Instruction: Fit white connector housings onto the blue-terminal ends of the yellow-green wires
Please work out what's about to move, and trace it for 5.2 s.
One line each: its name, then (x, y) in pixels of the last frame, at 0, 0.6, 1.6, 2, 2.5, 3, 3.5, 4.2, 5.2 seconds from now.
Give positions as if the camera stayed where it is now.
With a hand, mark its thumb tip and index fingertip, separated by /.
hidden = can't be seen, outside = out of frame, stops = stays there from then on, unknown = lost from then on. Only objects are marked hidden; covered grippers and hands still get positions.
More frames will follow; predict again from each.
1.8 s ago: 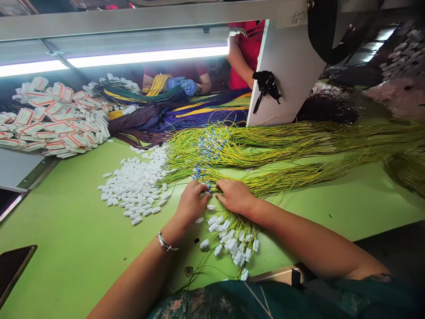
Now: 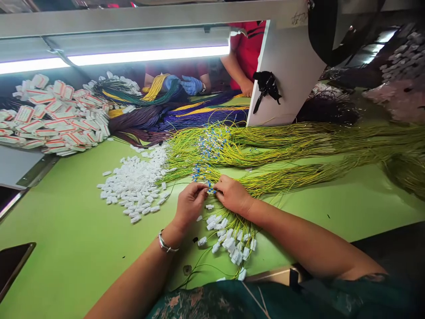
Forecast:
white connector housing: hidden hidden hidden hidden hidden (164, 185) (203, 188) (203, 188) (207, 198)
left hand: (206, 189)/(207, 189) (208, 200)/(211, 202) (197, 201)/(195, 200) (194, 208)/(196, 211) (156, 196)/(156, 194) (166, 187)/(168, 185) (205, 185)/(204, 188) (204, 185)/(203, 190) (176, 188)/(177, 191)

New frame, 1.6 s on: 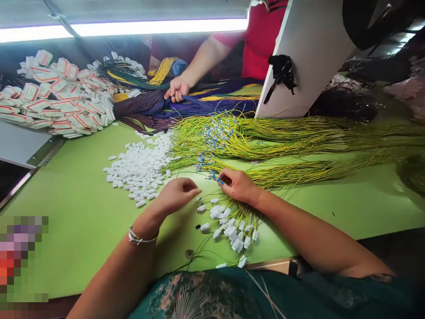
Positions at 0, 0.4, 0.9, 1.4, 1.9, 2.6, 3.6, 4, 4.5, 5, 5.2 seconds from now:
white connector housing: hidden hidden hidden (169, 172) (208, 177) (208, 177) (211, 187) stops
white connector housing: hidden hidden hidden hidden hidden hidden hidden (162, 179) (208, 175) stops
left hand: (201, 190)/(199, 189) (198, 196)/(200, 199) (160, 181)/(161, 180) (170, 174)/(172, 172) (210, 174)/(209, 177) (209, 174)/(207, 179) (181, 176)/(182, 178) (167, 182)/(167, 180) (210, 176)/(206, 173) (211, 176)/(209, 176) (211, 176)/(208, 177)

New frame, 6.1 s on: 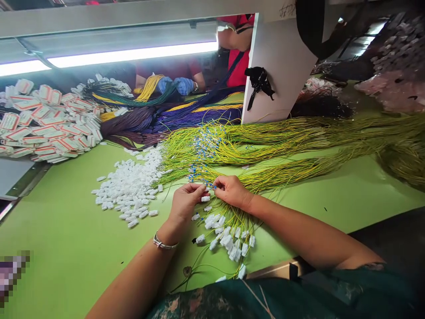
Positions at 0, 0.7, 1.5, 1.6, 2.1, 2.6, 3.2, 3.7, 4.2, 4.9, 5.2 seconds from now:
white connector housing: hidden hidden hidden hidden (173, 184) (204, 187) (207, 190) (209, 189) (211, 201) hidden hidden
white connector housing: hidden hidden hidden hidden hidden hidden hidden hidden hidden (165, 196) (200, 184)
left hand: (208, 186)/(204, 188) (209, 186)/(205, 190) (159, 185)/(161, 186) (162, 186)/(164, 186) (173, 183)/(170, 179) (203, 188)/(203, 184) (207, 186)/(204, 192) (210, 190)/(208, 189) (206, 199)/(207, 195) (169, 198)/(170, 194) (200, 184)/(196, 183)

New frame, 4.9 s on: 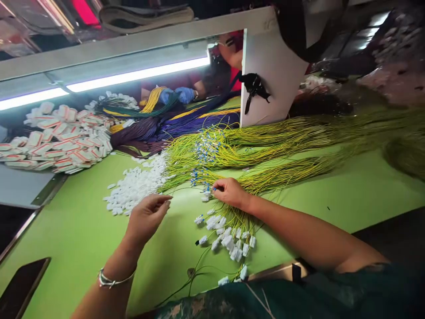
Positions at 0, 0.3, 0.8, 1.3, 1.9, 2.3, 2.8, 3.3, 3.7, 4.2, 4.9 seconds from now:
white connector housing: (169, 199) (201, 187) (202, 189) (206, 189) (206, 191) (207, 191) (206, 191) (207, 190) (208, 193) (207, 193) hidden
left hand: (172, 202)/(173, 198) (201, 187)/(198, 186) (203, 188)/(201, 188) (207, 186)/(204, 191) (206, 184)/(203, 194) (207, 186)/(204, 194) (205, 188)/(204, 194) (206, 191)/(205, 189) (210, 193)/(208, 193) (163, 199)/(166, 198) (198, 185)/(198, 181)

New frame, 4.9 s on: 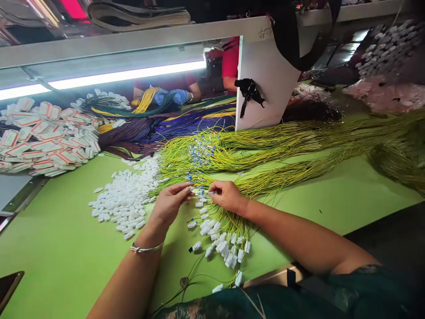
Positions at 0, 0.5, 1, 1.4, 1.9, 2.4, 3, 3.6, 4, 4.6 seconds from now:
white connector housing: (194, 190) (199, 193) (203, 193) (202, 194) (206, 194) (199, 198) hidden hidden hidden hidden
white connector housing: hidden hidden hidden hidden hidden hidden (150, 196) (197, 193) stops
left hand: (192, 190)/(192, 185) (199, 192)/(199, 192) (202, 192)/(202, 193) (201, 192)/(202, 195) (206, 194)/(204, 195) (185, 203)/(191, 203) (153, 197)/(158, 193) (196, 196)/(195, 191) (198, 197)/(197, 191) (195, 194)/(192, 194)

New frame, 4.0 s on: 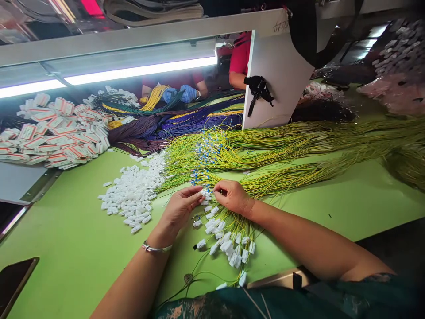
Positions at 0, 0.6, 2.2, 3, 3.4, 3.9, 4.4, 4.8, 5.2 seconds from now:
white connector housing: hidden hidden hidden (196, 193) (201, 194) (203, 194) (202, 192) (206, 195) (207, 188)
right hand: (217, 193)/(215, 196) (216, 194)/(215, 198) (213, 192)/(211, 187) (211, 195)/(209, 196) (213, 192)/(212, 195) (212, 193)/(211, 198) (212, 193)/(213, 198) (211, 196)/(213, 202) (212, 189)/(213, 193)

